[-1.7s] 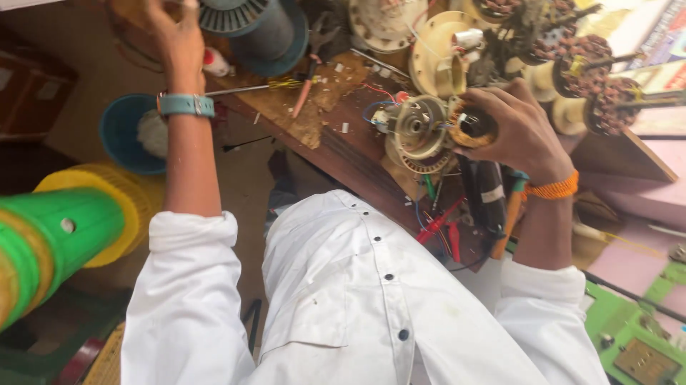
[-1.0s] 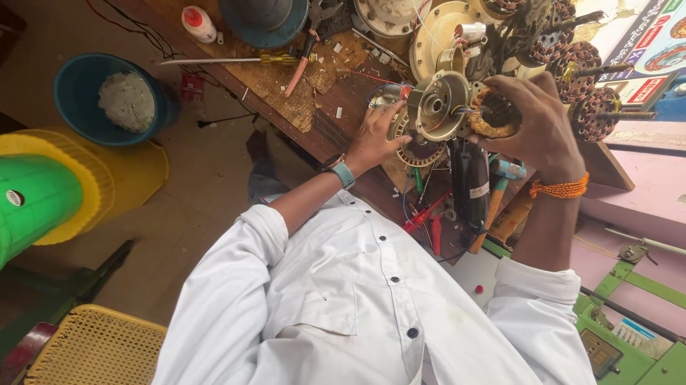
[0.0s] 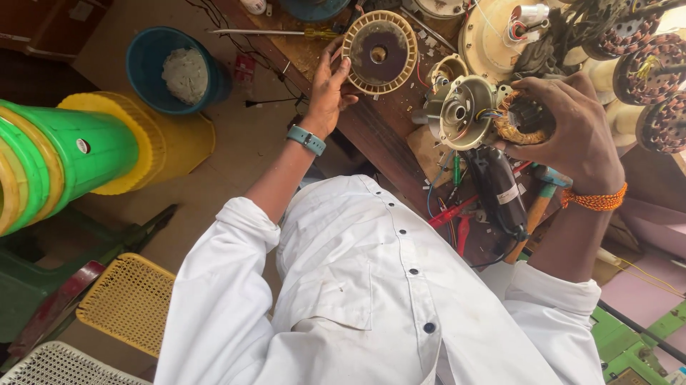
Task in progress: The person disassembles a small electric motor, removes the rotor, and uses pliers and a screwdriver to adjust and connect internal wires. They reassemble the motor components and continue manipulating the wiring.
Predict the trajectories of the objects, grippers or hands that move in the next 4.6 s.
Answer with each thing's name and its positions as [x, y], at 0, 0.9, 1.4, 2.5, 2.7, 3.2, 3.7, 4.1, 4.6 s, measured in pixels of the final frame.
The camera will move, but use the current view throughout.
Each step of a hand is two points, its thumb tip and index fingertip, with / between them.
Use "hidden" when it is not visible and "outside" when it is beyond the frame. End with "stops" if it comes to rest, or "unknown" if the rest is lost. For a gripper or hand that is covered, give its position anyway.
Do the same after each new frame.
copper-wound motor stator: [524, 119] [455, 165] [401, 168] [420, 164] [420, 161] [428, 163] [426, 161] [428, 165] [425, 126]
silver motor end cover: [463, 111] [412, 146] [368, 150] [385, 160] [386, 158] [398, 153] [388, 144] [379, 138] [404, 139]
cream slotted wire spool: [378, 52] [410, 47] stops
brass-coloured motor end cover: [448, 73] [463, 74] [460, 77] [459, 85] stops
silver cylindrical capacitor: [450, 80] [432, 80] hidden [425, 93] stops
left hand: [344, 59]/[340, 42] [434, 99]/[453, 56] [407, 112]/[437, 68] [395, 161]/[398, 132] [390, 160]/[398, 136] [396, 187]/[423, 134] [387, 159]/[410, 131] [409, 179]/[431, 126] [424, 150]/[413, 95]
right hand: [501, 145]/[519, 85] [430, 181]/[457, 139] [383, 177]/[412, 148] [398, 179]/[437, 140] [402, 175]/[433, 144] [410, 179]/[438, 147] [419, 180]/[433, 146] [427, 162]/[438, 160] [446, 125]/[455, 90]

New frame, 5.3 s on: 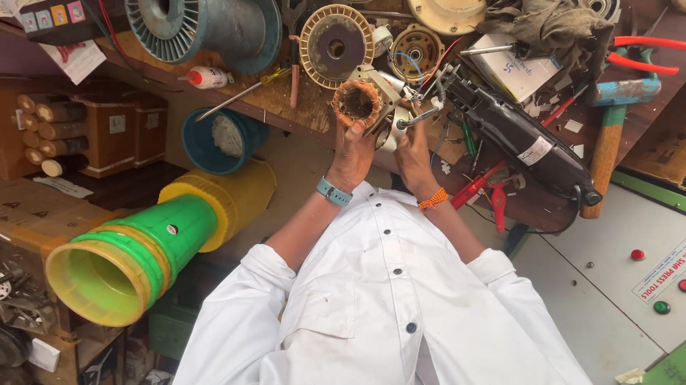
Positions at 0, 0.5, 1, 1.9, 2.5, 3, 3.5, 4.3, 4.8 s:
copper-wound motor stator: [363, 101] [363, 104] [387, 132] [391, 129] [388, 131] [372, 137] [373, 135] [393, 143] [393, 143]
silver motor end cover: [398, 126] [404, 128] [437, 153] [420, 146] [414, 145] [395, 152] [391, 144] [408, 154] [410, 160]
silver cylindrical capacitor: [392, 82] [392, 82] [406, 91] [405, 91] [396, 90] [396, 90] [396, 90] hidden hidden
left hand: [359, 126]/[362, 92] [355, 124]/[379, 96] [375, 140]/[397, 126] [365, 139]/[379, 137] [405, 137]/[413, 119] [390, 135]/[400, 125] [391, 124]/[394, 116] [400, 129]/[419, 136] [400, 137]/[403, 131]
right hand: [404, 132]/[403, 100] [394, 141]/[408, 103] [424, 153]/[440, 126] [411, 150]/[439, 125] [396, 153]/[428, 125] [381, 161]/[409, 137] [357, 151]/[412, 125] [399, 165]/[420, 127] [382, 156]/[430, 145]

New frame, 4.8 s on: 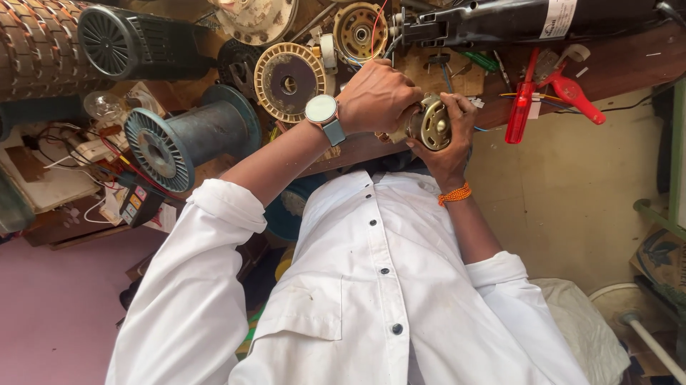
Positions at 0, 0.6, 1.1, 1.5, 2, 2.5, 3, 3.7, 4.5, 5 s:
copper-wound motor stator: [394, 128] [394, 128] [394, 128] [394, 128] [394, 128] [394, 128] [397, 117] [402, 142] [414, 123] [389, 145]
silver motor end cover: [432, 123] [435, 120] [431, 120] [435, 118] [437, 120] [443, 113] [450, 101] [463, 103] [468, 86] [464, 95]
silver cylindrical capacitor: hidden hidden hidden hidden hidden hidden [365, 90] [381, 85] stops
left hand: [408, 110]/[407, 103] [421, 98]/[417, 92] [415, 95]/[413, 95] [407, 101]/[409, 95] [413, 99]/[400, 94] [410, 87]/[414, 70] [414, 130]/[421, 105] [433, 130]/[398, 93] [452, 140]/[422, 108] [416, 158]/[393, 123]
right hand: [402, 139]/[443, 94] [406, 132]/[451, 87] [402, 130]/[443, 90] [405, 137]/[446, 86] [413, 135]/[443, 85] [426, 132]/[456, 74] [468, 96]/[462, 58] [493, 79]/[464, 68] [491, 73]/[471, 54] [486, 59]/[452, 70]

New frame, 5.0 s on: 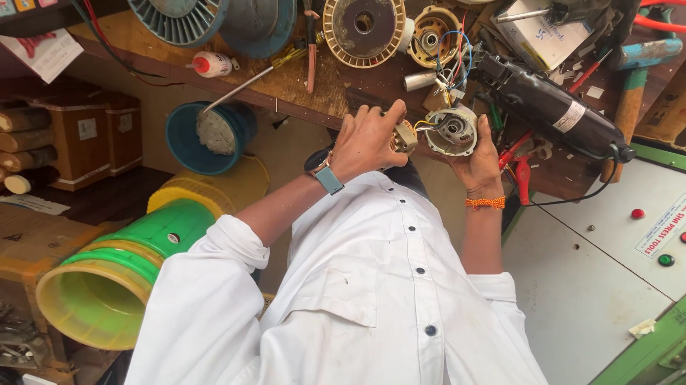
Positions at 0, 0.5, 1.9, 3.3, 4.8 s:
copper-wound motor stator: [402, 137] [394, 123] [404, 105] [383, 115] [392, 95]
silver motor end cover: [452, 132] [430, 130] [448, 134] [413, 132] [425, 136]
left hand: [399, 159]/[398, 119] [384, 147]/[399, 95] [398, 138]/[396, 115] [399, 102]/[373, 97] [401, 117]/[388, 68]
right hand: [487, 116]/[455, 107] [463, 126]/[436, 101] [462, 149]/[464, 101] [433, 131]/[431, 120] [441, 134]/[443, 121]

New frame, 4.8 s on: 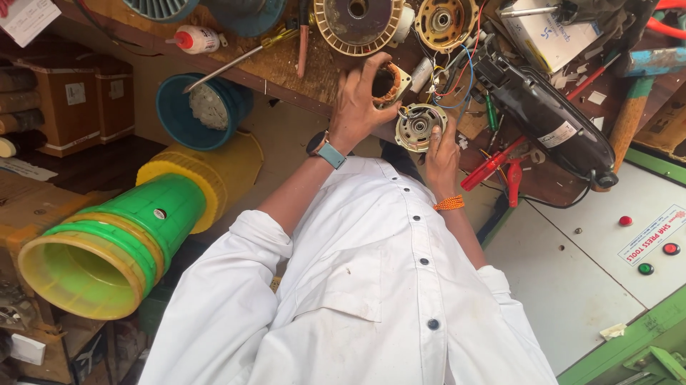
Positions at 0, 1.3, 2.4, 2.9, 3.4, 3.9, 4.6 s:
left hand: [397, 105]/[386, 53] [406, 131]/[418, 112] [417, 135]/[432, 98] [343, 106]/[347, 87] [321, 113]/[326, 106] [401, 210]/[406, 200] [508, 241]/[515, 236]
right hand: [436, 125]/[440, 112] [437, 133]/[453, 110] [451, 129]/[469, 120] [468, 187]/[465, 178] [473, 200]/[470, 191] [490, 271]/[491, 262] [483, 323]/[479, 313]

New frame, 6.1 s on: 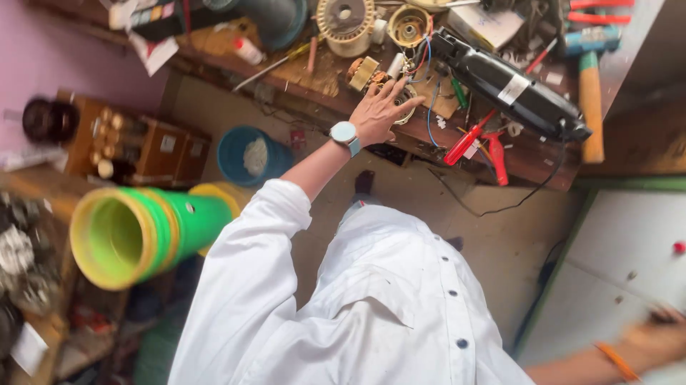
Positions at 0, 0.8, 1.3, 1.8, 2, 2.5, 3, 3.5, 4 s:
silver motor end cover: [403, 104] [406, 108] [410, 111] [400, 106] [400, 106] [413, 113] [413, 114] [416, 118] [419, 122]
small green-handled screwdriver: [459, 93] [459, 93] [459, 93] [459, 93] [459, 93] [453, 89] [453, 97] [432, 116] [428, 108]
left hand: [393, 134]/[424, 95] [398, 137]/[428, 82] [406, 137]/[424, 82] [371, 126]/[376, 102] [359, 131]/[361, 115] [410, 142]/[414, 87] [410, 145]/[411, 91] [413, 148]/[413, 94] [414, 153]/[417, 99]
right hand: outside [406, 123]/[440, 103] [446, 207]/[447, 203] [467, 174]/[470, 173] [466, 117]/[472, 103] [458, 108]/[469, 80] [459, 108]/[471, 90] [436, 118]/[441, 115] [429, 114]/[436, 113]

